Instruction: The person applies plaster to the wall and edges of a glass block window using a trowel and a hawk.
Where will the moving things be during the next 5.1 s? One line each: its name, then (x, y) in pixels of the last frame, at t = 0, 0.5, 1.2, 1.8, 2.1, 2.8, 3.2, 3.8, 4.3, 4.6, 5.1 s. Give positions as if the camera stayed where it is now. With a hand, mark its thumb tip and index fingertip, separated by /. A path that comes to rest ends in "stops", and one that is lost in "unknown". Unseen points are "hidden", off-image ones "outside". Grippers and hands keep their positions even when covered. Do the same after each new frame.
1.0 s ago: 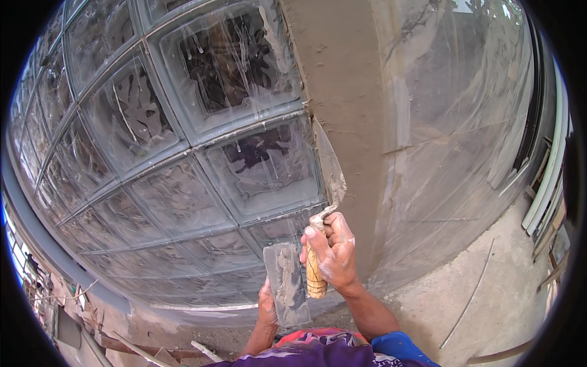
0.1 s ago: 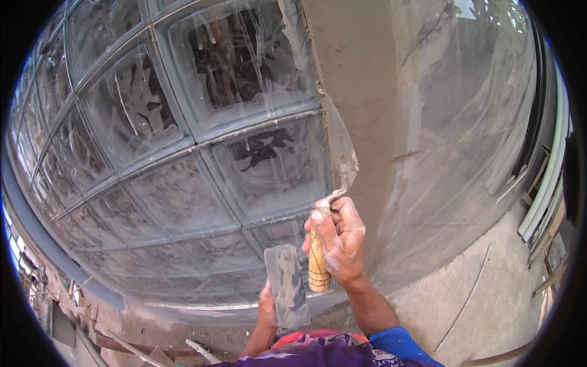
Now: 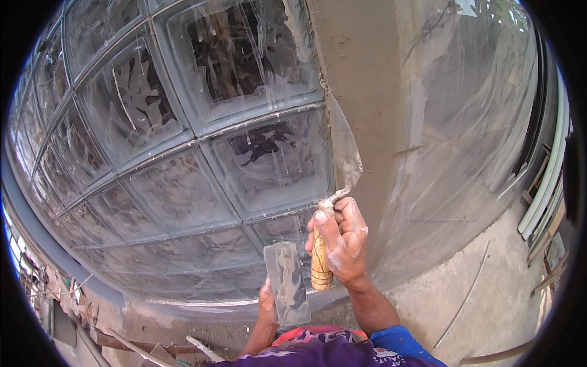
pointed trowel with wooden handle: (337, 194) (339, 236) (338, 180) (347, 253) (374, 213) (398, 121) (430, 41) (396, 94) (384, 69) (406, 55) (432, 138)
rectangular plastering hawk: (286, 284) (288, 287) (285, 287) (288, 289) (289, 289) (298, 283) (299, 282) (294, 277) (303, 273) (313, 269) (331, 265)
left hand: (279, 287)/(281, 268) (280, 290)/(282, 270) (276, 290)/(282, 274) (279, 293)/(282, 274) (279, 292)/(282, 273) (288, 285)/(292, 267) (289, 284)/(293, 265) (285, 280)/(288, 260) (292, 278)/(296, 257) (302, 274)/(306, 254) (322, 267)/(326, 243)
right hand: (318, 213)/(323, 214) (324, 254)/(328, 253) (320, 195)/(325, 199) (334, 272)/(337, 269) (378, 247)/(389, 237) (420, 155)/(438, 142) (442, 80)/(462, 97) (418, 118)/(430, 136) (415, 93)/(425, 113) (432, 76)/(431, 94) (452, 171)/(441, 172)

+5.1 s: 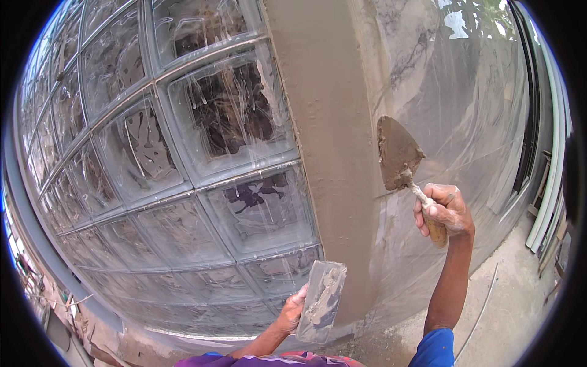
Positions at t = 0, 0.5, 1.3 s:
pointed trowel with wooden handle: (409, 180) (410, 333) outside
rectangular plastering hawk: (322, 301) (374, 274) (382, 348)
left hand: (312, 303)/(317, 281) (362, 271)/(378, 255) (371, 336)/(407, 324)
right hand: (429, 209)/(421, 211) (393, 359)/(417, 347) outside

